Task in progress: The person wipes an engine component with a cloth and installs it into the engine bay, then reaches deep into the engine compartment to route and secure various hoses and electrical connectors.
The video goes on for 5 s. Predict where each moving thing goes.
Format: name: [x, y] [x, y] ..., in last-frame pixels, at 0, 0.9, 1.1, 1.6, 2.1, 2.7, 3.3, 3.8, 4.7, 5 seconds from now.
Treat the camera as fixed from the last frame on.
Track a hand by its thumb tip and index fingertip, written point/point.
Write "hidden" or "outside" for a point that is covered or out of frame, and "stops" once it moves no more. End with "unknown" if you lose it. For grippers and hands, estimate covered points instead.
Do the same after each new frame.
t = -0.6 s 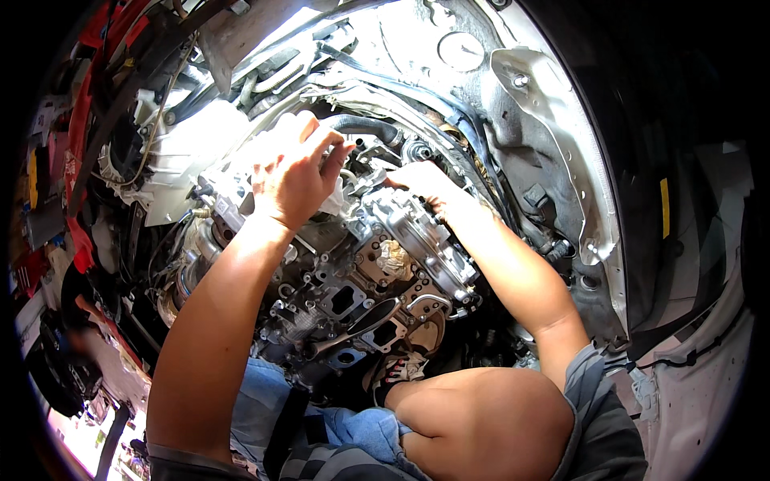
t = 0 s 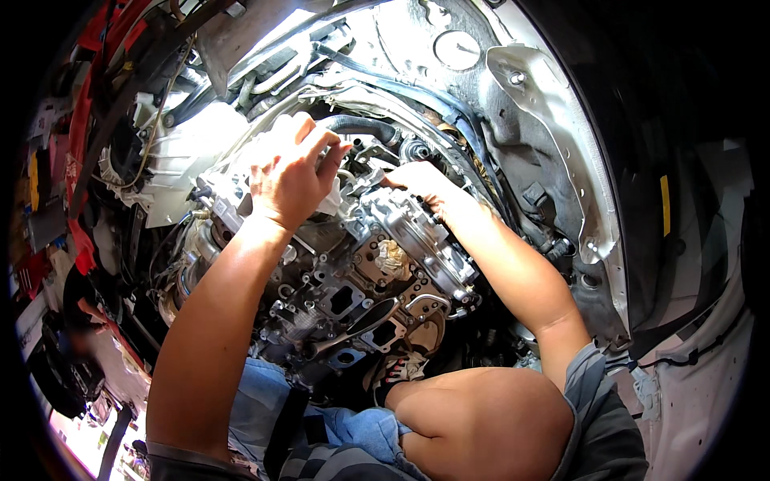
crumpled white cloth: hidden hidden hidden hidden [120, 393] [144, 358] [142, 391] [129, 388] stops
left hand: [349, 146]/[333, 147] [349, 146]/[333, 148] [345, 147]/[329, 148] [354, 141]/[341, 142] [298, 244]/[278, 230] [158, 362]/[152, 353] [162, 385]/[152, 374] [143, 378]/[141, 370] stops
right hand: [386, 180]/[380, 182] [376, 176]/[373, 184] [376, 170]/[372, 182] [396, 183]/[393, 188] [399, 181]/[392, 187] [157, 369]/[142, 358] [150, 374]/[149, 371] [144, 371]/[147, 364] [142, 369]/[141, 360] [144, 361]/[139, 354]

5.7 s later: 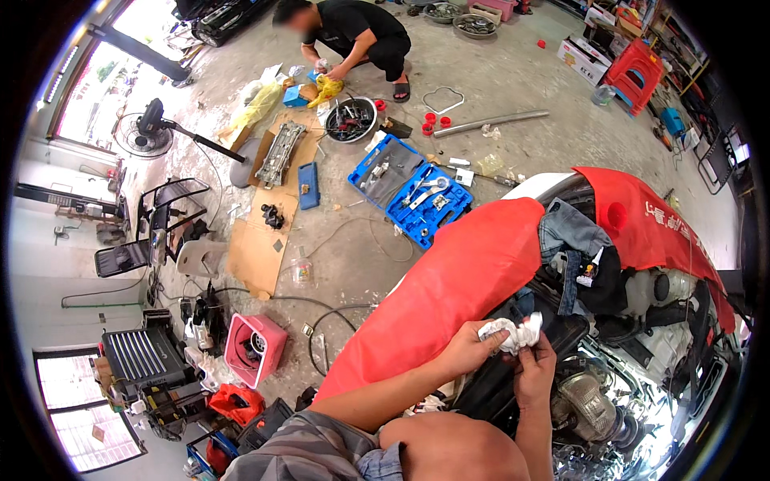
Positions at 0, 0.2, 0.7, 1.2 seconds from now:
crumpled white cloth: [514, 333] [504, 332] [504, 341] [523, 309]
left hand: [506, 331]/[511, 333] [508, 331]/[508, 333] [504, 339]/[497, 338] [468, 299]/[476, 287]
right hand: [524, 340]/[526, 321] [509, 345]/[517, 321] [515, 337]/[510, 334] [510, 333]/[521, 313]

